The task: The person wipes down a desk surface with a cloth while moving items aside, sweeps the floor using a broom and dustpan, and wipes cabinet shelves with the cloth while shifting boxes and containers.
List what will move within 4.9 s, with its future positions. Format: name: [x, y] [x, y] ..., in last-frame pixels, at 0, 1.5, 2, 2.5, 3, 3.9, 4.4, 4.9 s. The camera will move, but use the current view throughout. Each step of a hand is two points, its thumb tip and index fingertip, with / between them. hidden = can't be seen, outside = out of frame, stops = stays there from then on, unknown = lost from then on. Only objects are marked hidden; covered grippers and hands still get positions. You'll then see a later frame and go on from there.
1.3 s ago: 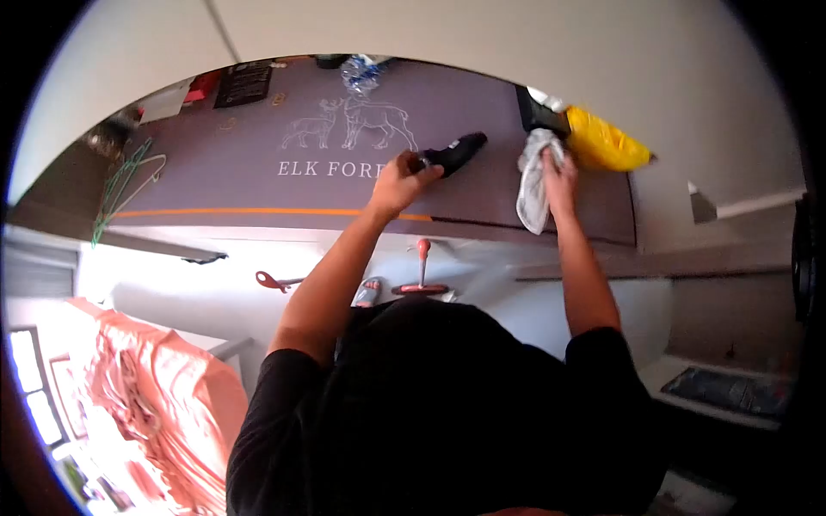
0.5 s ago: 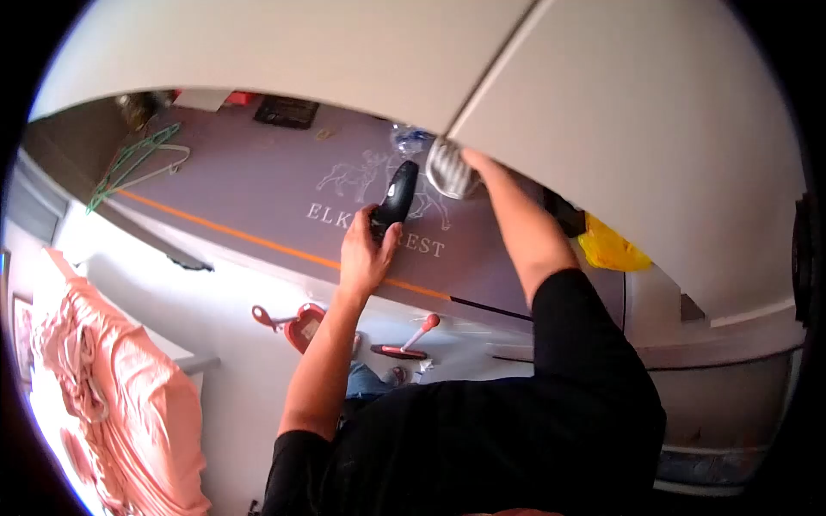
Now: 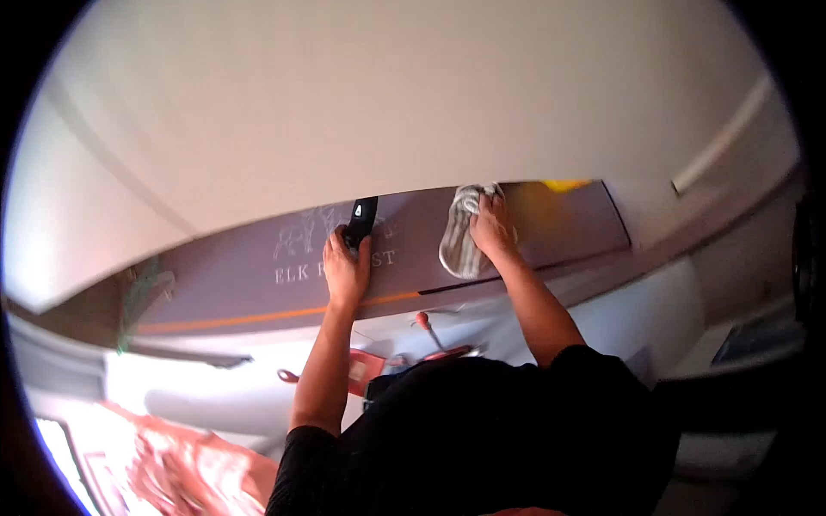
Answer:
light grey cleaning cloth: [467, 230] [627, 237] [610, 333] [595, 358] [617, 341] [590, 283] [572, 250] [606, 249]
black handheld device: [361, 219] [396, 149] stops
black box: [500, 162] [500, 162] [500, 162] [513, 160] [496, 170] [418, 255] [447, 210] [486, 155]
white rounded container: [498, 138] [498, 138] hidden hidden hidden [419, 222] [449, 180] hidden
left hand: [363, 241]/[342, 228] [395, 159]/[384, 137] [505, 178]/[478, 144] [528, 179]/[501, 133] [516, 184]/[473, 141] [431, 293]/[394, 233] [455, 244]/[429, 190] [493, 180]/[464, 131]
right hand: [476, 215]/[483, 198] [624, 248]/[630, 241] [629, 325]/[635, 329] [610, 354]/[621, 351] [625, 342]/[640, 336] [490, 136]/[500, 130] [579, 238]/[587, 228] [613, 241]/[628, 233]

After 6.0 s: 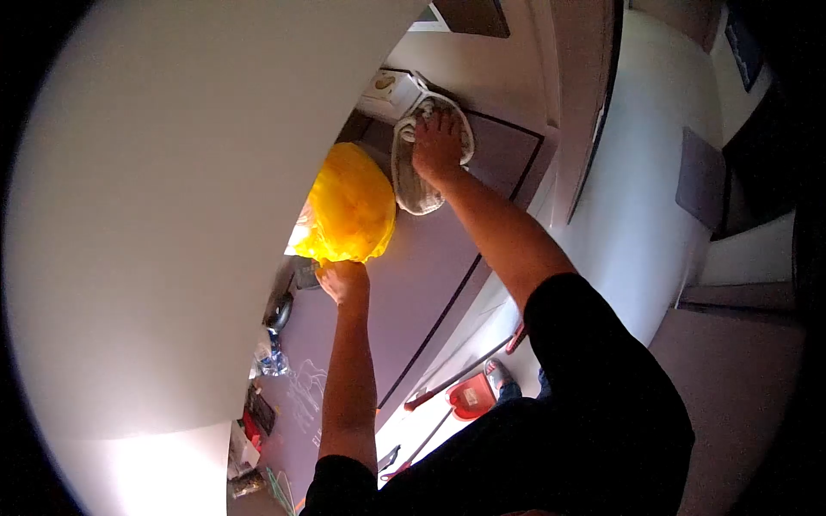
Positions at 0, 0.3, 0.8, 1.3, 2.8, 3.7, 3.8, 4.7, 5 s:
light grey cleaning cloth: [426, 155] [511, 171] [483, 160] [646, 248] [299, 433] [342, 371] [330, 413] [309, 428] [310, 425]
yellow plastic bag: [347, 206] [356, 209] [358, 158] [348, 180] stops
left hand: [349, 250]/[339, 241] [354, 250]/[351, 248] [357, 191]/[351, 182] [375, 286]/[348, 272] [398, 483]/[398, 477] outside outside [286, 508]/[274, 502] [271, 505]/[262, 499]
right hand: [424, 136]/[423, 110] [515, 154]/[505, 129] [477, 150]/[468, 122] [668, 248]/[655, 230] [306, 431]/[281, 421] [343, 369]/[316, 355] [333, 412]/[305, 400] [311, 431]/[297, 419] [313, 430]/[302, 416]

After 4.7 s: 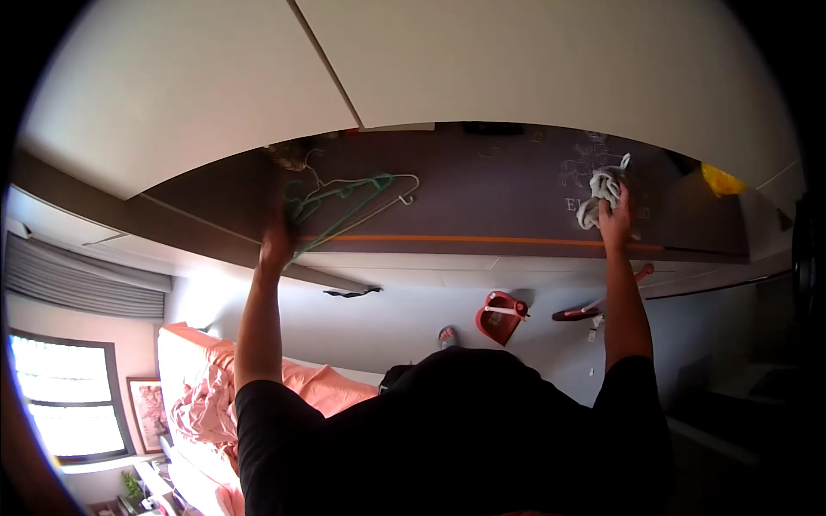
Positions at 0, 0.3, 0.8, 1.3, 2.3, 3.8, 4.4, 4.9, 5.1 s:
light grey cleaning cloth: [603, 193] [602, 193] [602, 195] [602, 193] [336, 227] [741, 246] [738, 284] [727, 340] [670, 357]
bunch of green and white hangers: [346, 203] [376, 182] [404, 139] [407, 149] stops
left hand: [293, 226]/[287, 202] [311, 198]/[313, 177] [353, 143]/[348, 130] [348, 164]/[326, 146] [366, 324]/[354, 314] [624, 225]/[618, 211] [620, 224]/[613, 212] [649, 272]/[654, 264] [638, 372]/[643, 345]
right hand: [606, 198]/[619, 179] [605, 199]/[619, 182] [604, 199]/[617, 183] [604, 197]/[618, 180] [340, 239]/[328, 223] [743, 247]/[751, 242] [746, 280]/[743, 279] [734, 353]/[734, 335] [682, 363]/[678, 348]

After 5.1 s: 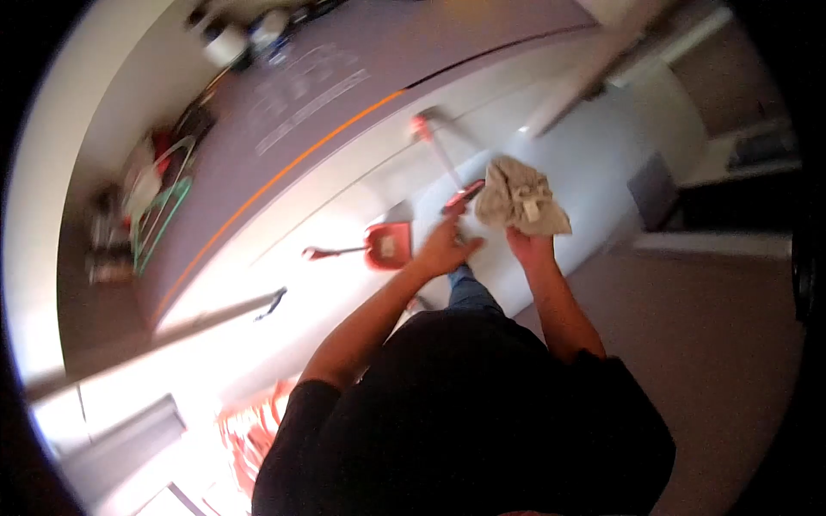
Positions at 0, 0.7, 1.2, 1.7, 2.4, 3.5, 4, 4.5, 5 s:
light grey cleaning cloth: [519, 197] [445, 250] [454, 240] [349, 326] [369, 321] [427, 439] [446, 447] [466, 465] [428, 461]
red broom: [444, 161] [444, 161] [444, 161] [444, 161] [497, 234] [323, 317] [444, 242] [377, 303] [411, 200]
red long-handled dustpan: [388, 245] [388, 245] [388, 245] [388, 245] [392, 252] [410, 357] [433, 360] [427, 368] [407, 372]
left hand: [476, 241]/[465, 205] [435, 264]/[424, 258] [439, 248]/[437, 233] [352, 301]/[337, 287] [349, 291]/[348, 289] [405, 457]/[410, 448] [434, 465]/[434, 459] [453, 492]/[455, 487] [401, 487]/[404, 476]
right hand: [543, 194]/[526, 180] [462, 256]/[449, 264] [483, 241]/[473, 240] [463, 137]/[455, 147] [528, 270]/[526, 269] [349, 313]/[336, 312] [491, 254]/[476, 246] [394, 292]/[386, 295] [423, 148]/[416, 158]

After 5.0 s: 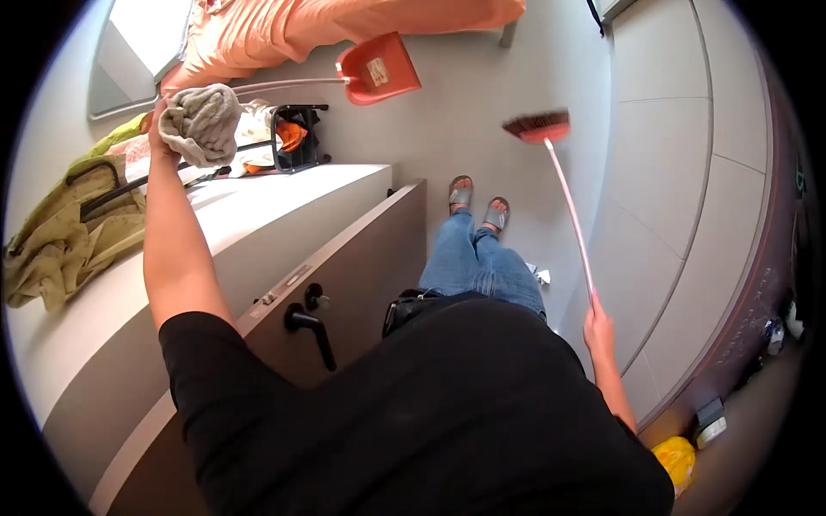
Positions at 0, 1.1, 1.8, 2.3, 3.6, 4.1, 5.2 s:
light grey cleaning cloth: [201, 124] [332, 115] [449, 194] [416, 204] [427, 223] [436, 208] [458, 174]
red broom: [572, 217] [539, 332] [473, 355] [407, 332] [423, 310] [425, 242] [419, 280]
red long-handled dustpan: [378, 70] [505, 155] [512, 251] [490, 242] [502, 241] [500, 222] [514, 203]
crumpled white paper scrap: [543, 276] [543, 276] [543, 276] [543, 276] [543, 276] hidden [510, 215]
left hand: [167, 95]/[185, 92] [321, 58]/[331, 67] [507, 167]/[502, 161] [479, 226]/[487, 205] [477, 248]/[490, 237] [486, 234]/[496, 222] [496, 187]/[505, 180]
right hand: [592, 311]/[594, 291] [497, 385]/[512, 376] [418, 365]/[421, 364] [324, 338]/[341, 346] [352, 308]/[373, 315] [341, 258]/[363, 260] [370, 278]/[379, 278]

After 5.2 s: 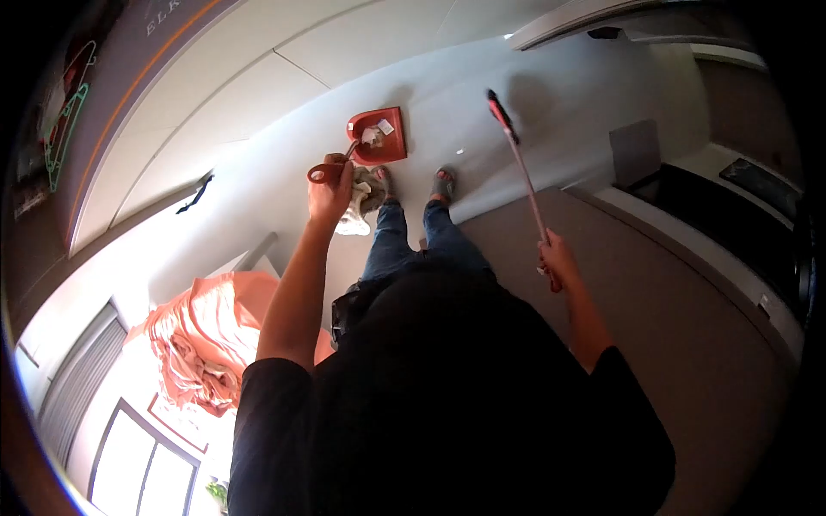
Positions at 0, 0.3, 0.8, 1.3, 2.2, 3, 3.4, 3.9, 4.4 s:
light grey cleaning cloth: [360, 201] [358, 202] [360, 199] [362, 188] [356, 190] [341, 175] [222, 73] hidden outside
red broom: [527, 184] [526, 205] [423, 192] [496, 141] [514, 129] [454, 17] outside hidden [91, 77]
red long-handled dustpan: [377, 135] [378, 137] [371, 146] [386, 121] [388, 113] [313, 103] [168, 54] hidden [103, 136]
crumpled white paper scrap: [370, 135] [372, 136] [367, 147] [383, 121] [386, 112] [306, 105] [175, 59] [161, 101] [153, 133]
left hand: [348, 164]/[342, 160] [353, 167]/[348, 161] [356, 156]/[351, 152] [342, 161]/[337, 160] [331, 164]/[327, 162] [290, 172]/[290, 176] [172, 150]/[184, 150] unknown
right hand: [542, 243]/[543, 232] [524, 234]/[523, 238] [459, 252]/[456, 253] [512, 181]/[511, 183] [539, 164]/[537, 165] [556, 22]/[533, 13] outside unknown

